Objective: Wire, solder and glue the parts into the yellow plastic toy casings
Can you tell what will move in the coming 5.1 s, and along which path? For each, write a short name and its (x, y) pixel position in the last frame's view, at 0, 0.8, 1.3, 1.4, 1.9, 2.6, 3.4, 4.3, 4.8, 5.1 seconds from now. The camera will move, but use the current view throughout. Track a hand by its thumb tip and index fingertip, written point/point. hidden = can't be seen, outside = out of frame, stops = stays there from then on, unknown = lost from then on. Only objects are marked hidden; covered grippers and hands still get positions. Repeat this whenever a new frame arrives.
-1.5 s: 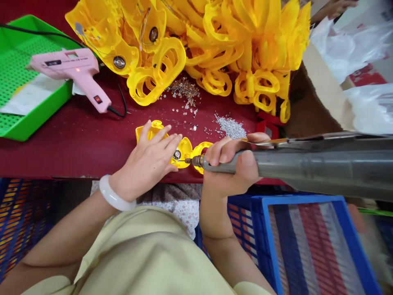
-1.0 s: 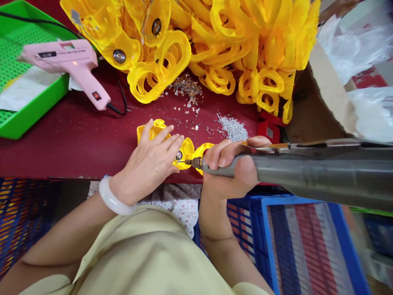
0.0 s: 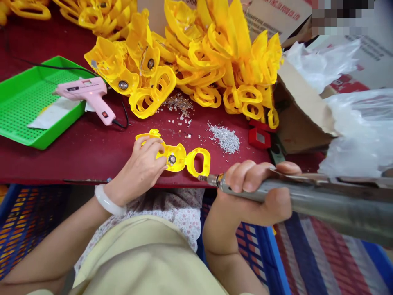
grey electric screwdriver: (307, 203) (322, 225) (308, 221) (305, 216) (302, 212) (302, 187) (336, 180) stops
left hand: (165, 164)/(161, 165) (180, 128)/(178, 129) (167, 186)/(175, 188) (158, 181)/(165, 180) (165, 125)/(170, 113) (147, 166)/(140, 165) (156, 146)/(151, 147) (174, 156)/(170, 137) (170, 152)/(177, 139) (171, 151)/(176, 143)
right hand: (275, 190)/(284, 168) (281, 214)/(290, 193) (289, 217)/(295, 191) (277, 210)/(281, 185) (256, 199)/(264, 181) (268, 182)/(283, 164) (193, 175)/(192, 168) (170, 144)/(169, 147) (183, 142)/(182, 146) (187, 148)/(190, 143)

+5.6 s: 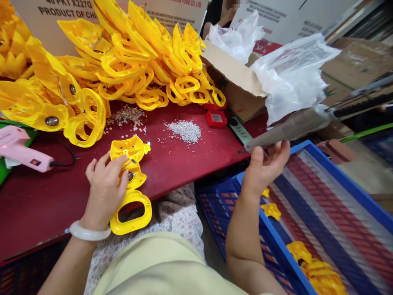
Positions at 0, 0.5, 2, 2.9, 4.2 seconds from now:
yellow plastic toy casing: (132, 179) (121, 183) (117, 189) (119, 189) (124, 188)
grey electric screwdriver: (287, 129) (224, 111) hidden (179, 213) (147, 145)
left hand: (126, 170)/(129, 160) (111, 184)/(117, 171) (133, 204)/(134, 204) (124, 201)/(119, 190) (120, 165)/(121, 168)
right hand: (254, 147)/(280, 135) (208, 124)/(210, 117) (239, 252)/(217, 209) (204, 210)/(189, 185) (148, 140)/(151, 129)

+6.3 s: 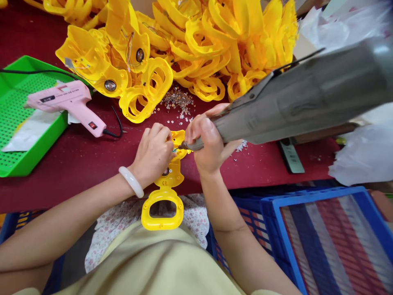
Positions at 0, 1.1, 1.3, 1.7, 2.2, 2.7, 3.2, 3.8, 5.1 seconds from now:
yellow plastic toy casing: (170, 175) (166, 179) (172, 179) (179, 179) (183, 176) (182, 178) (179, 173) (181, 173) (173, 171)
grey electric screwdriver: (282, 105) (358, 175) (354, 175) (345, 172) stops
left hand: (175, 155)/(169, 151) (148, 159)/(152, 141) (150, 170)/(153, 152) (163, 190)/(170, 173) (168, 195)/(171, 195) (156, 180)/(157, 181) (171, 194)/(173, 189) (172, 164)/(172, 162) (167, 182)/(167, 182)
right hand: (201, 119)/(208, 116) (277, 161)/(295, 151) (279, 179)/(331, 174) (206, 202)/(208, 188) (216, 179)/(215, 167) (187, 188)/(189, 181) (187, 173)/(187, 173) (190, 201)/(195, 192) (193, 169)/(195, 171)

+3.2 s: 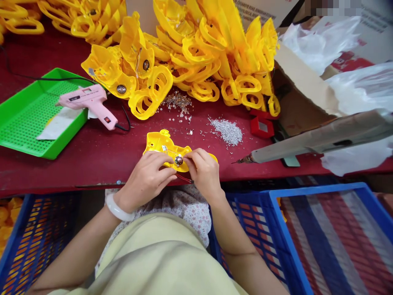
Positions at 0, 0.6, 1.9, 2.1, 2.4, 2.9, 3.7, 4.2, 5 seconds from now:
left hand: (172, 174)/(174, 171) (173, 151)/(173, 150) (169, 166)/(169, 166) (169, 167)/(170, 165) (169, 167)/(170, 166) (170, 168)/(170, 167) (169, 168)/(170, 166) (169, 167)/(170, 165) (170, 172)/(172, 167)
right hand: (186, 159)/(186, 160) (189, 180)/(193, 173) (191, 157)/(194, 160) (194, 154)/(195, 157) (192, 154)/(194, 156) (191, 153)/(193, 156) (195, 159)/(189, 155) (195, 162)/(189, 155) (191, 164)/(183, 161)

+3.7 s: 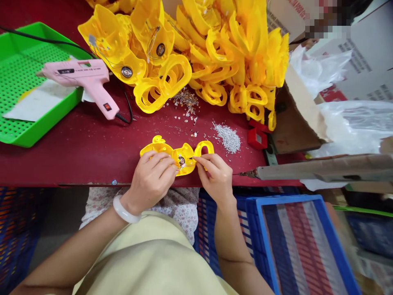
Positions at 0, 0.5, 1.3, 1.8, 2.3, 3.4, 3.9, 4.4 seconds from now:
yellow plastic toy casing: (181, 159) (182, 160) (184, 160) (184, 161) (171, 159) (157, 161) (149, 167) (82, 182)
left hand: (175, 171)/(176, 170) (174, 170)/(177, 169) (177, 176)/(180, 171) (160, 149)/(157, 145) (174, 191)/(168, 176) (180, 176)/(182, 171) (184, 180)/(185, 182) (134, 172)/(137, 171)
right hand: (200, 164)/(194, 159) (199, 166)/(194, 159) (195, 169)/(187, 164) (203, 175)/(199, 166) (192, 179)/(187, 168) (195, 169)/(197, 171) (194, 171)/(191, 175) (123, 122)/(129, 111)

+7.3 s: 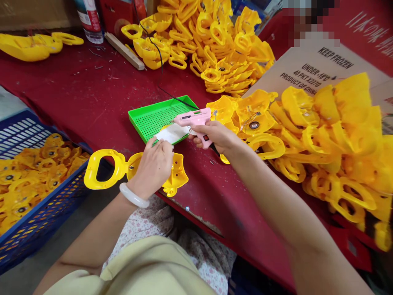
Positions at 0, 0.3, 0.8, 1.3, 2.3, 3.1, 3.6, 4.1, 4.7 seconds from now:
pink hot glue gun: (195, 120) (192, 123) (185, 127) (184, 124) (224, 162) (214, 168) stops
left hand: (171, 153)/(170, 154) (170, 153)/(170, 156) (169, 152)/(169, 156) (167, 153)/(169, 155) (172, 163)/(171, 165) (171, 161)/(168, 167) (170, 160)/(167, 167) (171, 159)/(168, 164) (171, 159)/(168, 164)
right hand: (191, 128)/(187, 128) (189, 129)/(187, 132) (182, 132)/(188, 141) (186, 135)/(195, 145) (221, 174)/(210, 175) (210, 177)/(207, 187) (209, 177)/(209, 188) stops

